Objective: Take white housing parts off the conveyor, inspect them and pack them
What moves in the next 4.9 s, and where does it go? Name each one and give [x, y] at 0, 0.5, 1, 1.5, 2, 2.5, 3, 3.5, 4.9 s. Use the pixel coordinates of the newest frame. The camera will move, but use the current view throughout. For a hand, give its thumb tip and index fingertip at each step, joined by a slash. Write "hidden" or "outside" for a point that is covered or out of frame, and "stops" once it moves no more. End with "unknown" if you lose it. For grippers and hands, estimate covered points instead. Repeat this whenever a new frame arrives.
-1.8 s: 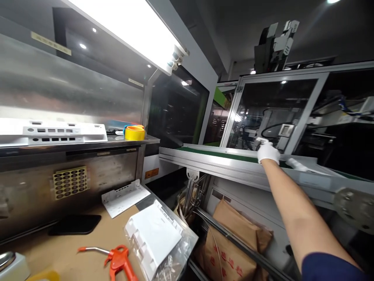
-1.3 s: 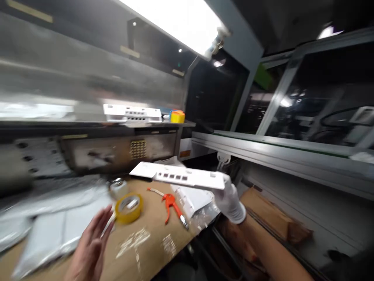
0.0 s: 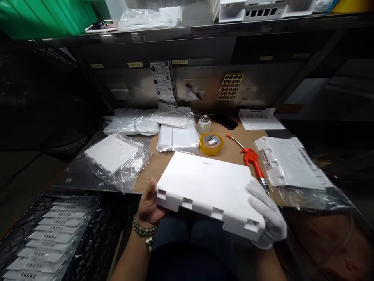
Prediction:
white plastic housing part: [207, 191] [204, 182] [202, 180] [211, 183] [175, 178] [150, 168] [153, 148] [156, 148] [158, 171]
small thin swab: hidden hidden hidden hidden hidden hidden [205, 120] [160, 162] [204, 164]
left hand: [152, 175]/[176, 180] [160, 201]/[172, 178] [161, 167]/[165, 161] [172, 179]/[176, 182] [148, 177]/[161, 165] [126, 169]/[134, 152] [134, 149]/[141, 139] [141, 149]/[148, 137] [129, 179]/[130, 160]
right hand: [249, 212]/[250, 201] [253, 202]/[243, 189] [239, 200]/[240, 191] [235, 195]/[239, 185] [217, 170]/[209, 166] [208, 126]/[208, 127] [206, 117]/[207, 119] [164, 162]/[160, 159] [210, 172]/[204, 169]

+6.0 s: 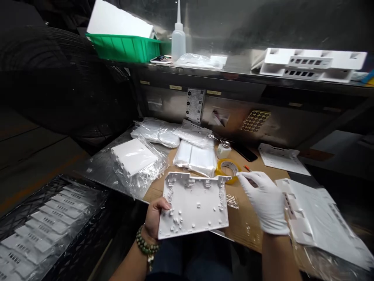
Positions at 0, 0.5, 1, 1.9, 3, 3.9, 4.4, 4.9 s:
white plastic housing part: hidden [199, 202] [198, 191] [191, 187] [94, 257] hidden hidden [210, 216]
orange air blow gun: [268, 200] [268, 200] [268, 200] [263, 193] outside outside [275, 196] [271, 188]
small thin swab: [236, 176] [203, 168] [230, 162] hidden hidden hidden hidden hidden
right hand: [238, 175]/[236, 174] [205, 172]/[202, 166] [232, 161]/[234, 163] [251, 175]/[253, 175] outside outside [266, 195]/[263, 190] [254, 223]/[235, 209]

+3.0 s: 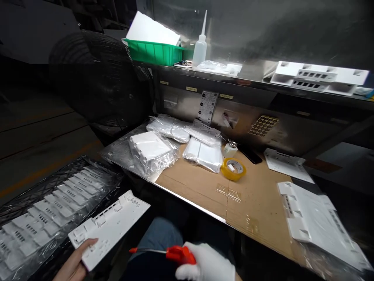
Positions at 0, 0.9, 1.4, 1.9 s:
white plastic housing part: [110, 226] hidden hidden [215, 200]
orange air blow gun: [178, 254] [180, 251] [277, 190] [272, 182]
right hand: [178, 274]/[183, 262] [174, 272]/[185, 262] [267, 189]/[265, 187] [254, 210]/[238, 199]

